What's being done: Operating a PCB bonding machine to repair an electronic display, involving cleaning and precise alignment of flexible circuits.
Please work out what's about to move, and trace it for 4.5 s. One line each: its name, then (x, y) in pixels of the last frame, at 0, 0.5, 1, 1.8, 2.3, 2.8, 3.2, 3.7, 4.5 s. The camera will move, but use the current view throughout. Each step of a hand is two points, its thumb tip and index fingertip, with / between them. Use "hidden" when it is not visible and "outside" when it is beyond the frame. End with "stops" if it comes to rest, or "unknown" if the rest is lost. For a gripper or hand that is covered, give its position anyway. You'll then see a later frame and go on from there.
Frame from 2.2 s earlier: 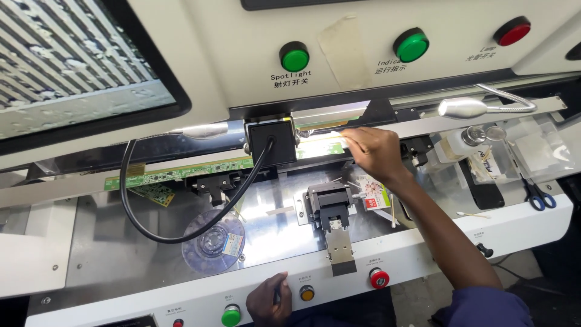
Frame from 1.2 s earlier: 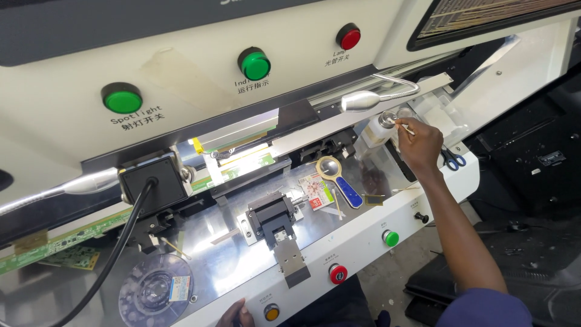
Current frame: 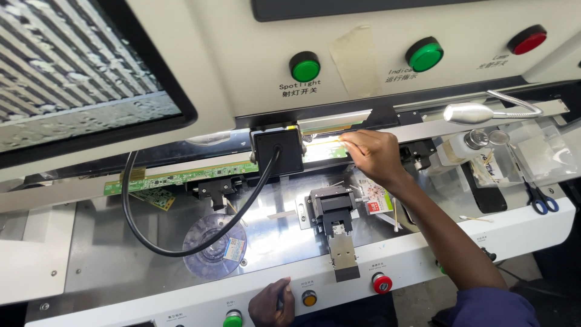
wooden cotton swab: (340, 138) (332, 141) (317, 143) (313, 144) (454, 143) (498, 149) (434, 150) (317, 144) (318, 142)
right hand: (344, 141)/(341, 140) (343, 143)/(340, 142) (321, 145)/(319, 144) (320, 145)/(330, 155) (446, 140)/(444, 137) (492, 144)/(490, 140) (428, 146)/(424, 142) (318, 148)/(315, 147) (324, 145)/(319, 145)

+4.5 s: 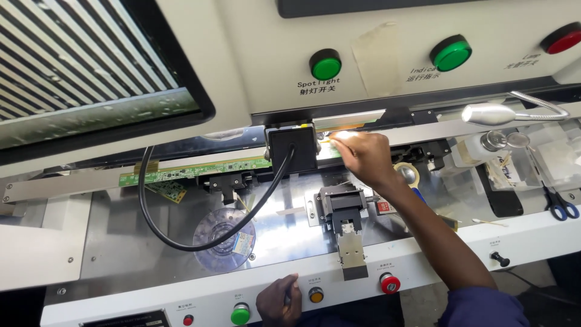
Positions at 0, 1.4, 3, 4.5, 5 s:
wooden cotton swab: (330, 139) (352, 143) (519, 153) (458, 196) (458, 196)
right hand: (336, 142)/(331, 141) (349, 143)/(345, 142) (521, 147)/(520, 141) (460, 230)/(464, 216) (466, 235)/(469, 225)

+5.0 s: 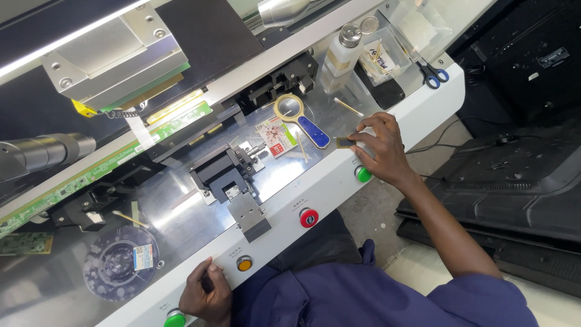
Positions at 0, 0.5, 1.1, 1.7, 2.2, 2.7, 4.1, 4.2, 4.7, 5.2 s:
small amber flexible circuit: (344, 142) (351, 145) (354, 145) (293, 246) (268, 265) (261, 269) (217, 210) (212, 210) (209, 211) (207, 210)
black alignment fixture with metal plate: (231, 188) (231, 188) (231, 188) (231, 188) (231, 188) (231, 188) (207, 194) stops
left hand: (209, 264)/(207, 261) (209, 265)/(206, 261) (207, 270)/(205, 266) (283, 263)/(287, 254) (261, 276)/(257, 280) (254, 280)/(251, 286) (229, 217)/(215, 199) (227, 216)/(215, 198) stops
right hand: (351, 145)/(351, 134) (364, 150)/(360, 146) (364, 145)/(367, 148) (315, 264)/(310, 260) (313, 250)/(303, 230) (268, 274)/(264, 259) (215, 219)/(220, 209) (207, 221)/(213, 212) (206, 222)/(212, 213) (205, 219)/(208, 212)

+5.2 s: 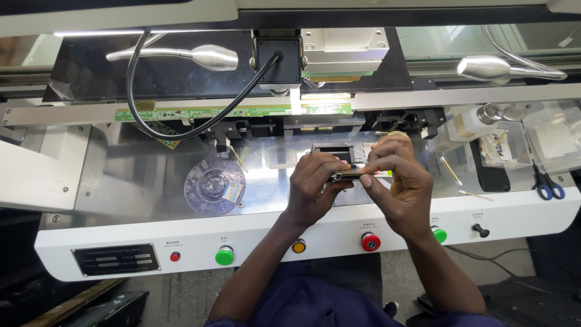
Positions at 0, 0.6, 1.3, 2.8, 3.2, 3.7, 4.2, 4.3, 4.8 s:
small amber flexible circuit: (349, 174) (349, 171) (347, 168) (340, 151) (342, 151) (343, 151) (349, 152) stops
left hand: (354, 184)/(350, 168) (356, 181)/(350, 167) (355, 179)/(350, 165) (353, 166)/(345, 158) stops
right hand: (361, 176)/(360, 173) (362, 174)/(361, 168) (360, 169)/(359, 166) (346, 150)/(339, 145) (345, 152)/(341, 145) (345, 154)/(342, 146) (356, 155)/(356, 145) stops

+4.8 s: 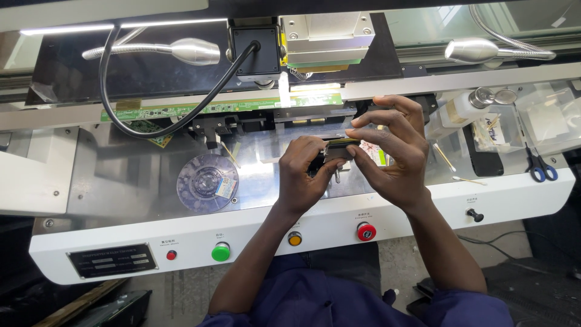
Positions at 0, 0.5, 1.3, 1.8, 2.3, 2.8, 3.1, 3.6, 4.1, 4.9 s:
small amber flexible circuit: (341, 142) (337, 143) (337, 142) (340, 140) (343, 116) (339, 97) (338, 90) (333, 88) (323, 83) (319, 77)
black alignment fixture with metal plate: (333, 155) (331, 155) (332, 155) (335, 154) (338, 149) (334, 143) (332, 138) (332, 137) (329, 132) (325, 127)
left hand: (345, 159)/(335, 151) (345, 159)/(335, 150) (344, 158)/(335, 149) (345, 157)/(335, 149) (344, 142)/(337, 137) (343, 126)/(335, 133) (332, 120)/(334, 124) (325, 132)/(333, 131) (320, 107)/(318, 125) (315, 101)/(313, 118)
right hand: (346, 145)/(345, 133) (345, 143)/(346, 140) (347, 141)/(347, 139) (348, 139)/(347, 136) (379, 119)/(368, 109) (358, 125)/(349, 126) (347, 118)/(345, 128) (345, 122)/(343, 140) (337, 105)/(341, 124) (331, 103)/(329, 114)

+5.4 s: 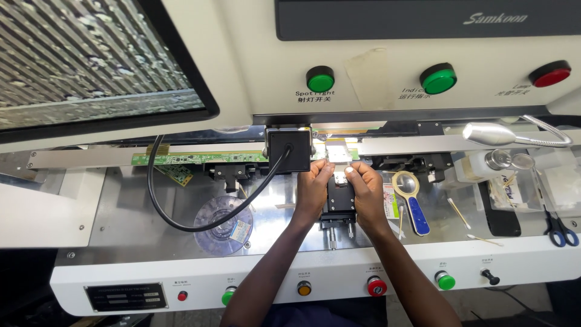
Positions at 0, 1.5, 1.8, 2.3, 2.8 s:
right hand: (347, 168)/(344, 177) (355, 165)/(346, 173) (373, 221)/(368, 230) (335, 247)/(333, 249) (339, 244)/(325, 250)

